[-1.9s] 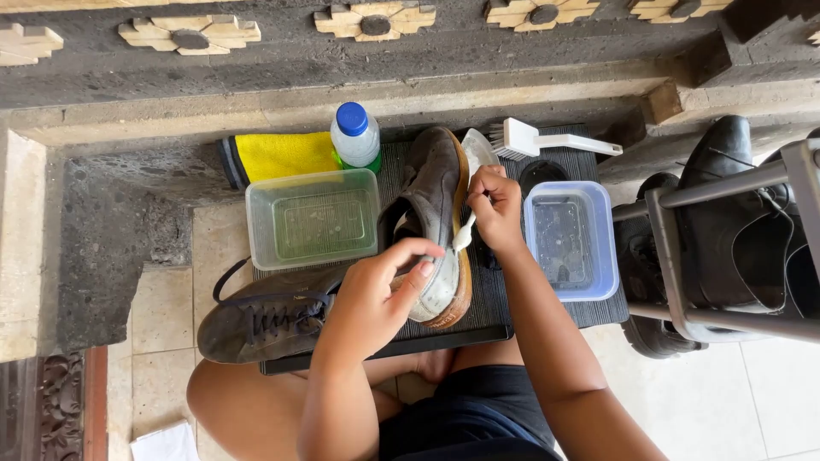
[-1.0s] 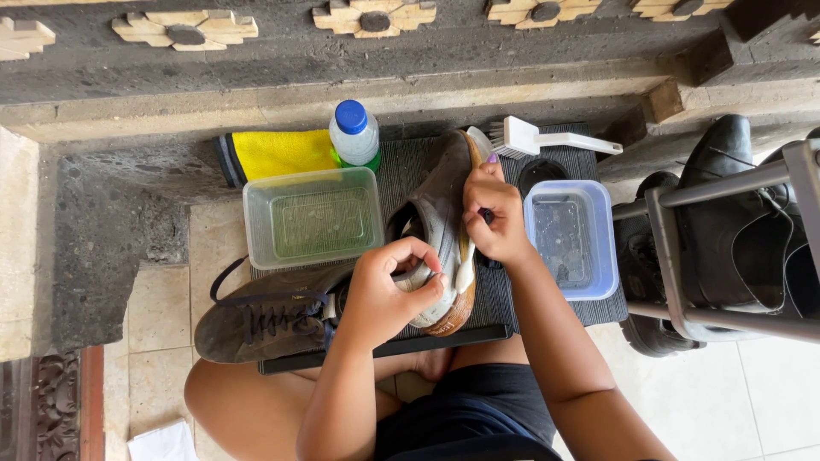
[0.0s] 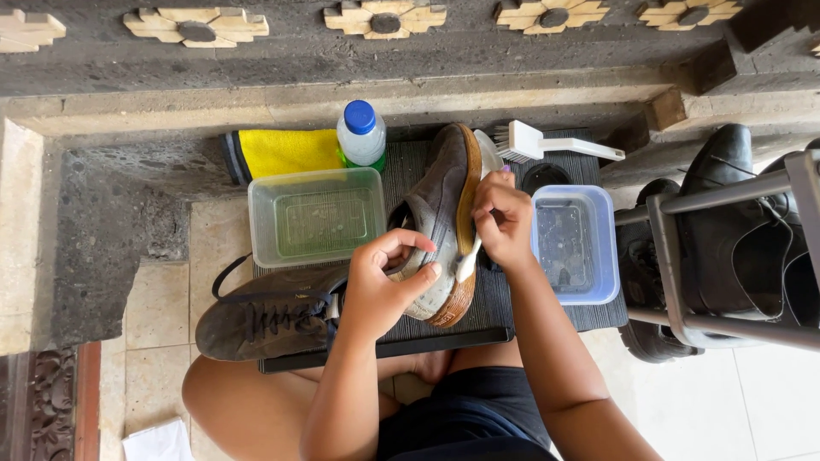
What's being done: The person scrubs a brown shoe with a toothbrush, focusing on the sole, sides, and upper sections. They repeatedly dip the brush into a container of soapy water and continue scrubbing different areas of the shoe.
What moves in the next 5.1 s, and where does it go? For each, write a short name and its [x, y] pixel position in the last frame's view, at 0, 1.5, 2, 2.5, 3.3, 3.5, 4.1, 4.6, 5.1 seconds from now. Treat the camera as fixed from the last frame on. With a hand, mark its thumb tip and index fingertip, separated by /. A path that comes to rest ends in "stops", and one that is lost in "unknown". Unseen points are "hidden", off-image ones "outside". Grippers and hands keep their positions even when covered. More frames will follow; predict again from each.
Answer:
white and purple toothbrush: [483, 224] [484, 209] [493, 166] [492, 152] [498, 142] [478, 181] [482, 163] [482, 156] [486, 187]
left hand: [434, 267]/[435, 249] [431, 266]/[422, 224] [430, 262]/[422, 222] [430, 263]/[420, 222] [429, 265]/[420, 225] [430, 265]/[419, 226] [428, 263]/[421, 230] [433, 260]/[428, 229] [447, 256]/[451, 202]
right hand: [480, 206]/[485, 223] [484, 191]/[484, 207] [492, 156]/[498, 167] [493, 138]/[499, 148] [499, 125]/[506, 136] [467, 164]/[480, 177] [479, 149]/[483, 159] [478, 144]/[487, 152] [475, 169]/[487, 182]

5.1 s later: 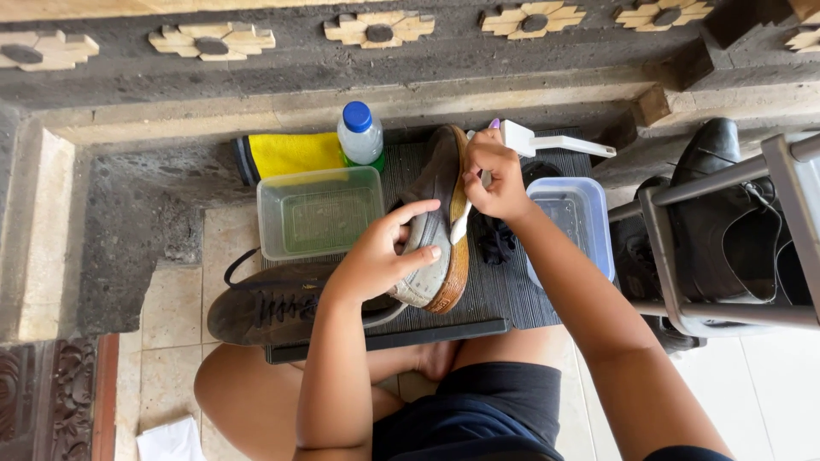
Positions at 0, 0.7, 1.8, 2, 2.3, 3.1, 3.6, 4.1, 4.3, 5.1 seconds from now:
brown and grey shoe with tan sole: [438, 218] [438, 220] [434, 221] [434, 222] [434, 221] [437, 223] [430, 232] [431, 236] [430, 235] [431, 223]
white and purple toothbrush: [474, 190] [474, 173] [486, 186] [479, 216] [481, 193] [484, 184] [489, 169] [492, 149] [470, 188] [485, 199]
left hand: [435, 253]/[439, 203] [434, 252]/[436, 200] [429, 253]/[427, 199] [429, 252]/[427, 199] [430, 252]/[426, 197] [433, 252]/[426, 194] [422, 268]/[420, 205] [426, 264]/[425, 205] [425, 262]/[423, 200] [410, 287]/[405, 189]
right hand: [464, 173]/[475, 185] [471, 160]/[476, 171] [488, 171]/[492, 183] [470, 200]/[477, 214] [482, 179]/[484, 190] [479, 166]/[485, 180] [495, 155]/[499, 168] [494, 136]/[501, 147] [464, 172]/[475, 182] [488, 181]/[490, 215]

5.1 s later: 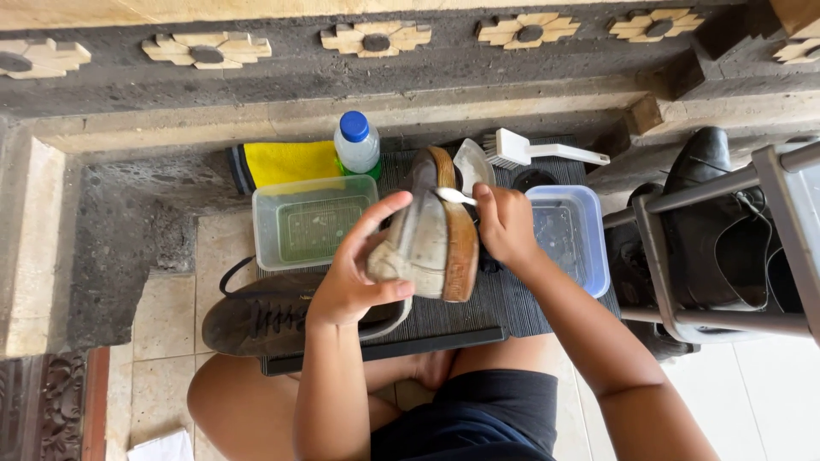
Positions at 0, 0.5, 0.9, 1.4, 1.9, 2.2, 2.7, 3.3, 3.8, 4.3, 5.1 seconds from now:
brown and grey shoe with tan sole: [432, 230] [433, 247] [410, 205] [408, 203] [427, 167] [420, 154] [420, 154] [404, 140] [406, 140] [406, 141] [414, 146]
white and purple toothbrush: [484, 205] [505, 225] [492, 179] [476, 176] [508, 200] [466, 213] [464, 212] [451, 199] [451, 199] [456, 193] [463, 177]
left hand: [412, 295]/[406, 196] [416, 234]/[404, 194] [375, 170]/[362, 163] [389, 182]/[363, 165] [409, 174]/[370, 160] [395, 150]/[357, 140] [399, 148]/[356, 148] [375, 114]/[340, 126] [387, 113]/[350, 124] [380, 114]/[345, 126] [398, 118]/[355, 128]
right hand: [487, 187]/[489, 221] [506, 195]/[502, 231] [497, 164]/[484, 199] [472, 163]/[476, 195] [530, 200]/[489, 205] [475, 220]/[455, 226] [471, 217]/[448, 225] [455, 200]/[439, 225] [455, 201]/[442, 226] [461, 198]/[446, 221] [470, 183]/[449, 206]

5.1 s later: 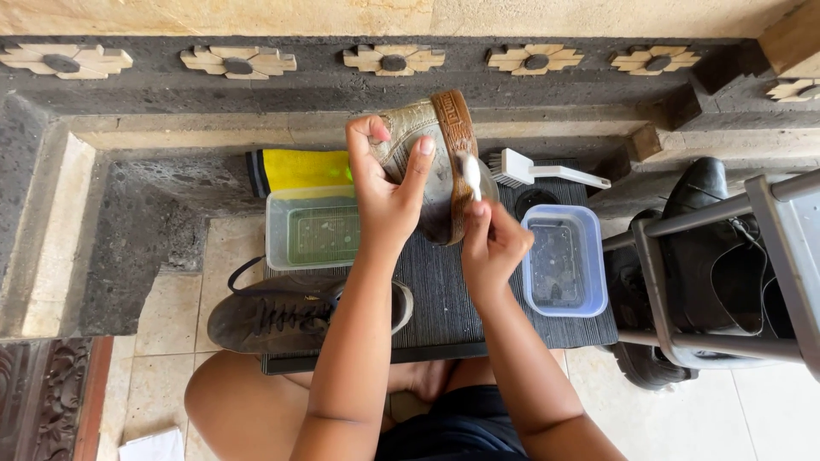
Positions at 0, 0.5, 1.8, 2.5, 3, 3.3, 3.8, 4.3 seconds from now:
brown and grey shoe with tan sole: [436, 164] [434, 162] [433, 168] [450, 179] [449, 180] [442, 176] [441, 174] [436, 172]
white and purple toothbrush: [478, 196] [480, 182] [508, 177] [526, 135] [534, 126] [527, 177] [527, 121] [517, 122]
left hand: [423, 138]/[382, 144] [417, 137]/[378, 144] [420, 144]/[376, 140] [448, 170]/[411, 159] [445, 167]/[407, 161] [434, 164]/[398, 159] [431, 163]/[393, 158] [428, 162]/[388, 155]
right hand: [485, 202]/[463, 223] [486, 186]/[465, 206] [521, 179]/[503, 178] [543, 93]/[548, 145] [561, 96]/[560, 145] [548, 134]/[550, 175] [552, 81]/[549, 128] [539, 88]/[544, 133]

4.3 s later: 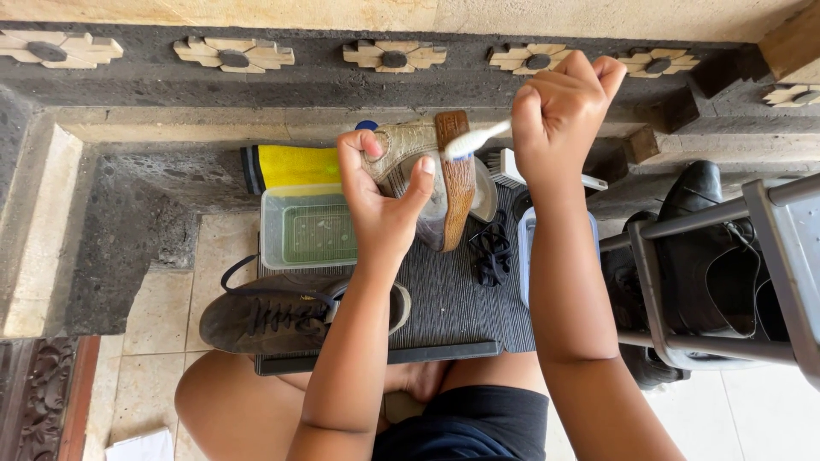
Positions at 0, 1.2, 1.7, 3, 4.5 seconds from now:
brown and grey shoe with tan sole: [432, 173] [440, 171] [435, 169] [434, 168] [427, 152]
white and purple toothbrush: [515, 123] [511, 180] [519, 183] [540, 150] [465, 240]
left hand: [424, 163]/[383, 155] [432, 158]/[382, 158] [427, 146]/[378, 150] [424, 142]/[377, 142] [413, 134]/[400, 128]
right hand: [538, 90]/[542, 136] [510, 145]/[528, 176] [526, 154]/[533, 178] [511, 152]/[524, 168] [469, 244]/[463, 252]

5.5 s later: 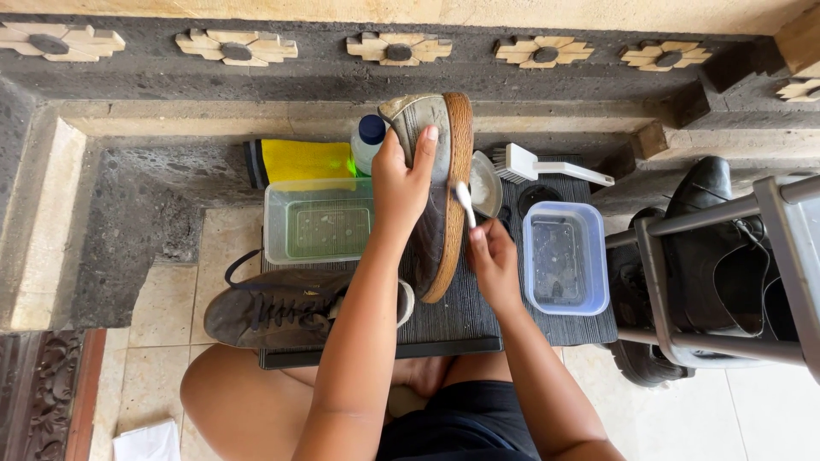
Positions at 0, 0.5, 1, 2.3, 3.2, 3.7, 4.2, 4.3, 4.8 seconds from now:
white and purple toothbrush: [473, 225] [478, 216] [472, 261] [469, 242] [479, 227] [481, 205] [479, 229] [477, 210] [475, 236]
right hand: [478, 230]/[469, 243] [483, 223]/[470, 239] [476, 267]/[462, 281] [475, 252]/[454, 270] [483, 239]/[469, 254] [483, 215]/[473, 234] [478, 241]/[473, 254] [478, 220]/[472, 235] [474, 247]/[467, 259]

